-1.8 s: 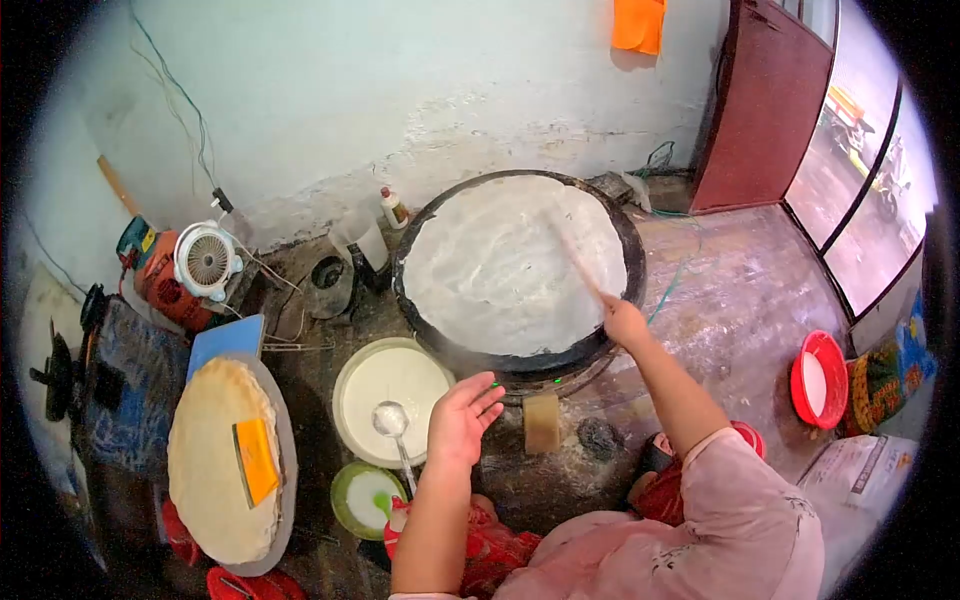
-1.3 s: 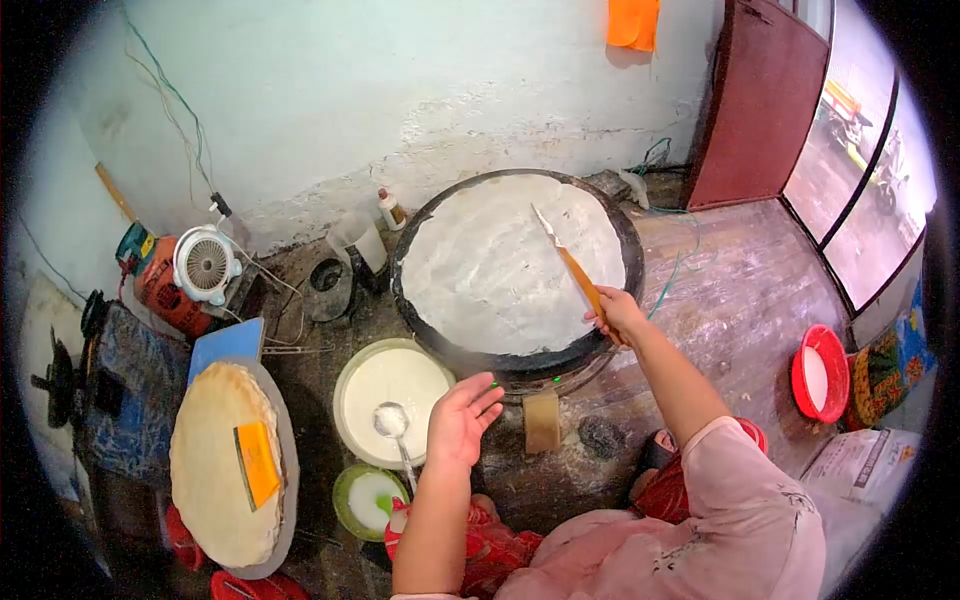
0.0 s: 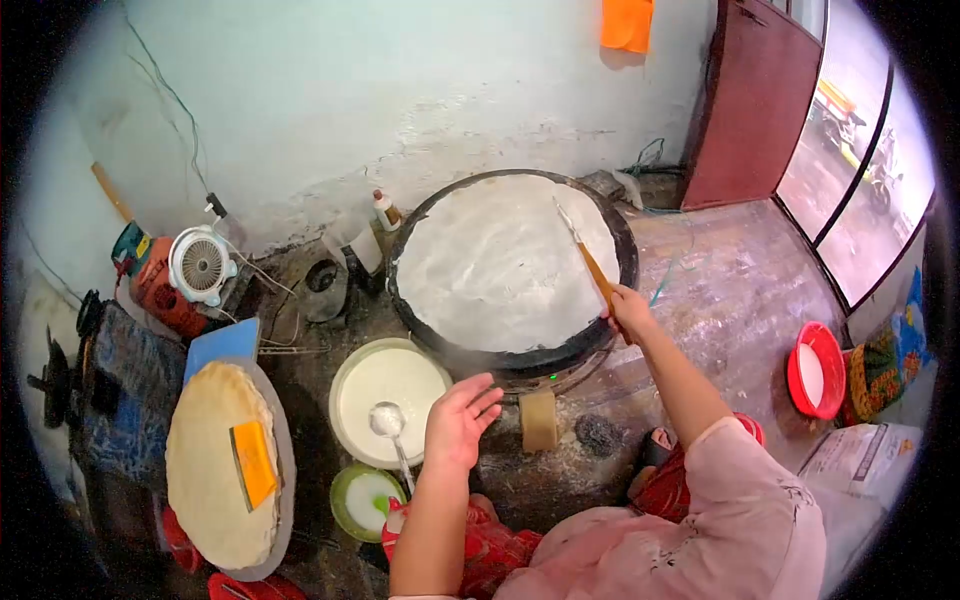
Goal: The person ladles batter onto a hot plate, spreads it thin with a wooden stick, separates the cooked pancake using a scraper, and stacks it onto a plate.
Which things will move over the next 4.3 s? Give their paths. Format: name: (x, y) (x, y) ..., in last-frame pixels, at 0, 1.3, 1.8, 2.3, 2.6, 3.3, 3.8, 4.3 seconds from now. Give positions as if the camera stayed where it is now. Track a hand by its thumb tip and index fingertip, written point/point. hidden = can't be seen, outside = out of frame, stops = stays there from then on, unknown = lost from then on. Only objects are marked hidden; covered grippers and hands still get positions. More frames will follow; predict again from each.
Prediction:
long wooden spreading stick: (590, 261) (566, 332) (514, 339) (498, 340) (539, 347) (506, 335) (534, 357) (502, 367)
left hand: (470, 384)/(483, 377) (484, 396)/(497, 385) (479, 397)/(491, 388) (486, 401)/(498, 391) (487, 405)/(497, 396) (486, 409)/(498, 401) (490, 408)/(502, 400) (501, 421)/(514, 410)
right hand: (611, 293)/(603, 283) (614, 377)/(604, 364) (563, 382)/(552, 370) (536, 405)/(528, 381) (580, 401)/(569, 389) (546, 400)/(539, 376) (578, 406)/(571, 395) (561, 425)/(552, 405)

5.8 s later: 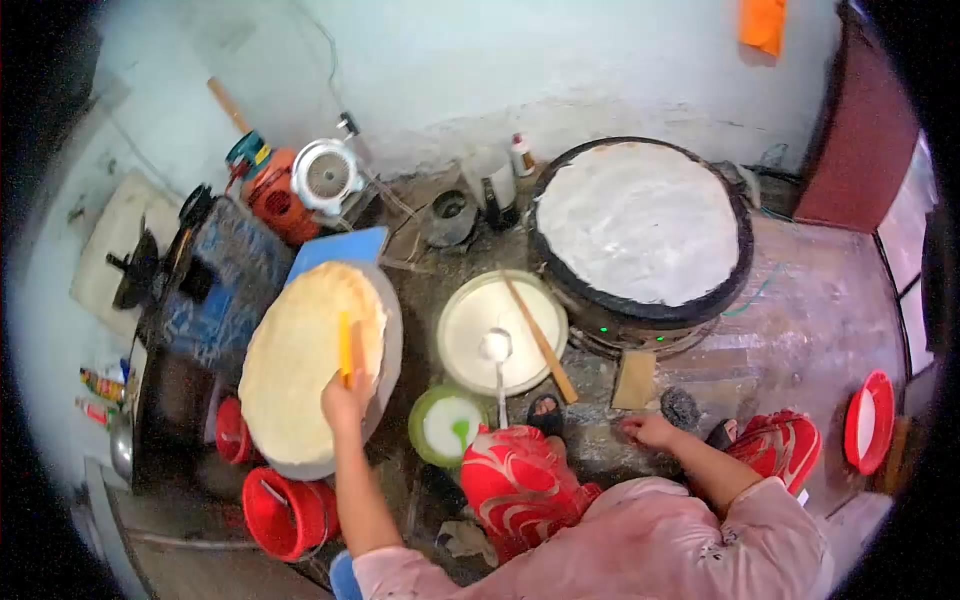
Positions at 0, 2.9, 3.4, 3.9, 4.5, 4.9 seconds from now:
orange scraper: (346, 346) hidden (652, 230) (757, 256) (653, 320) (603, 279)

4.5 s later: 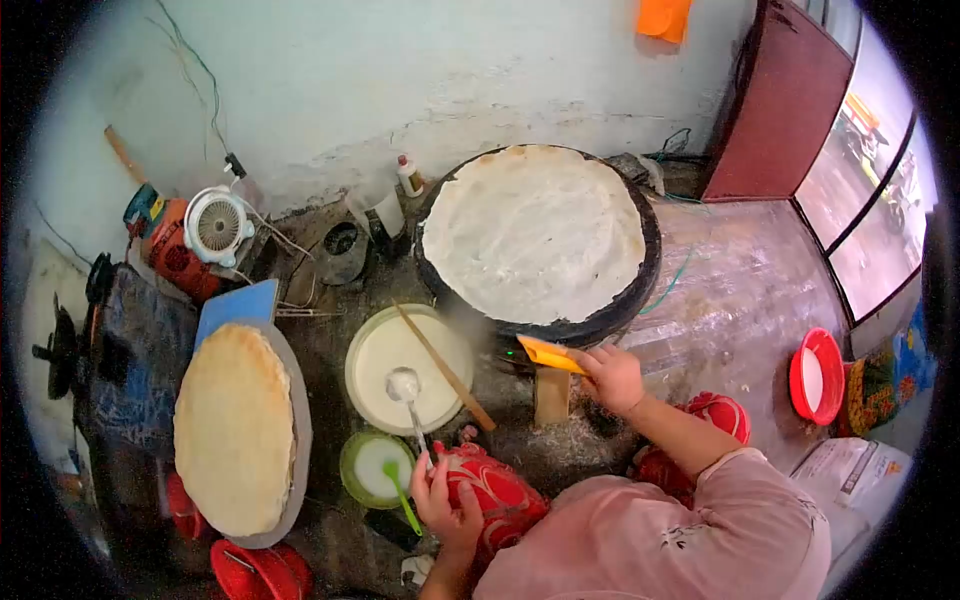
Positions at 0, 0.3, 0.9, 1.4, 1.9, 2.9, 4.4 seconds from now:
orange scraper: (552, 355) (494, 320) (490, 295) (501, 312) (496, 279) (554, 313) (583, 279)
large thin pancake: (533, 235) (533, 235) (533, 235) (534, 233) (535, 231) (530, 220) (529, 202)
left hand: (463, 480)/(443, 460) (465, 469)/(448, 448) (451, 309)/(445, 277) (482, 275)/(482, 273) (491, 246)/(494, 245) (529, 245)/(521, 249) (515, 208)/(514, 205)
right hand: (581, 379)/(574, 353) (522, 334)/(504, 319) (523, 310)/(509, 293) (514, 331)/(496, 314) (487, 297)/(485, 287) (575, 329)/(560, 318) (608, 292)/(597, 281)

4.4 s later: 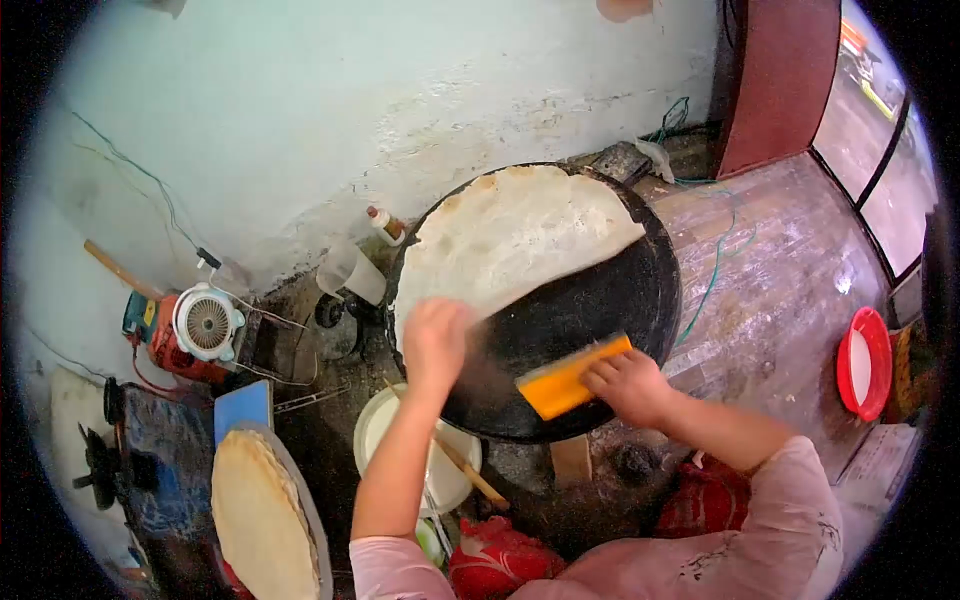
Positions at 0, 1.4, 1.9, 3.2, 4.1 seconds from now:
orange scraper: (571, 378) (604, 435) (340, 408) (363, 518) (266, 548)
large thin pancake: (513, 240) (472, 366) (350, 451) (256, 539) (252, 545)
left hand: (462, 315)/(460, 311) (372, 389)/(371, 382) (208, 458)/(204, 452) outside (282, 595)/(268, 585)
right hand: (606, 390)/(591, 377) (602, 341)/(604, 313) (368, 251)/(354, 214) (364, 448)/(377, 437) (283, 505)/(292, 512)

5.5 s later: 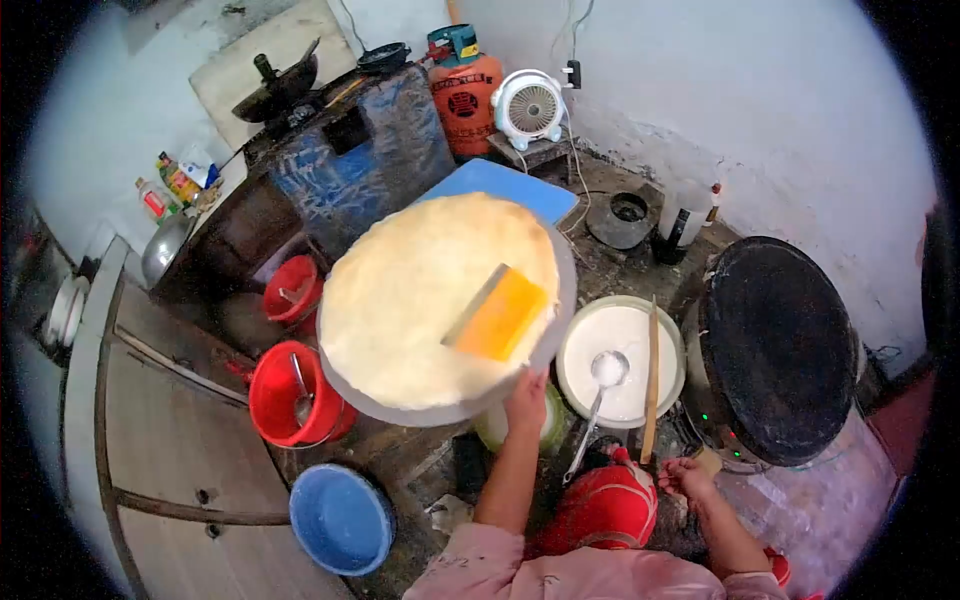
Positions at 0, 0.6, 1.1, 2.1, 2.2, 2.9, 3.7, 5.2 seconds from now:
long wooden spreading stick: (653, 381) (652, 382) (657, 371) (772, 346) (770, 348) (737, 383) (596, 427) (570, 416)
round tray with pancake stack: (446, 309) (449, 304) (448, 289) stops
left hand: (525, 371)/(523, 360) (433, 411)/(436, 402) (471, 435)/(483, 432) (515, 477)/(522, 477) (514, 477)/(521, 479) (513, 481)/(520, 482) (515, 472)/(507, 456) (515, 468)/(516, 468)
right hand: (671, 461)/(664, 463) (653, 451)/(649, 453) (649, 431)/(651, 427) (770, 416)/(782, 382) (768, 428)/(775, 389) (764, 445)/(771, 412) (633, 451)/(633, 440) (614, 433)/(607, 423)

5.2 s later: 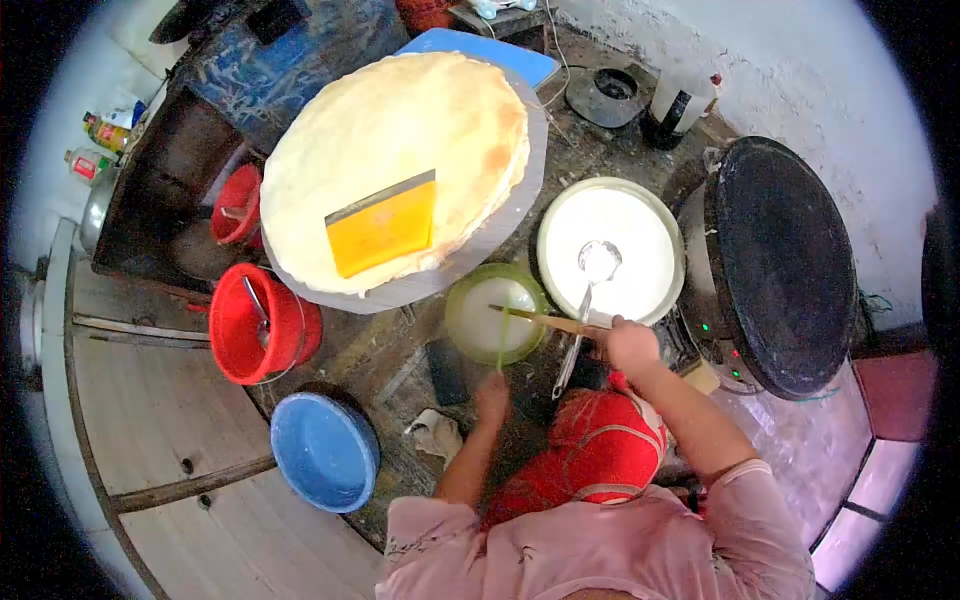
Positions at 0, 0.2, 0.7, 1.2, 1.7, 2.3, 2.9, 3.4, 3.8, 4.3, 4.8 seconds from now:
long wooden spreading stick: (558, 322) (578, 315) (565, 336) (645, 331) (740, 331) (758, 332) (752, 338) (750, 339) (753, 343) (756, 348) (756, 351)
green plastic brush: (501, 342) (494, 334) (508, 351) (548, 364) stops
metal ladle: (588, 295) (588, 295) (588, 295) (588, 295) (590, 261) (592, 292) (594, 242) (614, 277) (614, 275) (602, 304) (589, 299)
left hand: (496, 377)/(497, 377) (488, 368)/(484, 369) (495, 389)/(494, 388) (555, 351)/(550, 355) (600, 297)/(602, 310) (581, 318)/(576, 314) (593, 285)/(582, 286) (605, 308)/(596, 306) (601, 313)/(594, 309) (587, 343)/(580, 339) (583, 338)/(573, 332)
right hand: (609, 343)/(601, 330) (641, 349)/(628, 335) (618, 352)/(608, 347) (705, 384)/(698, 374) (766, 425)/(758, 415) (776, 438)/(773, 427) (772, 440)/(768, 428) (769, 439)/(767, 425) stops

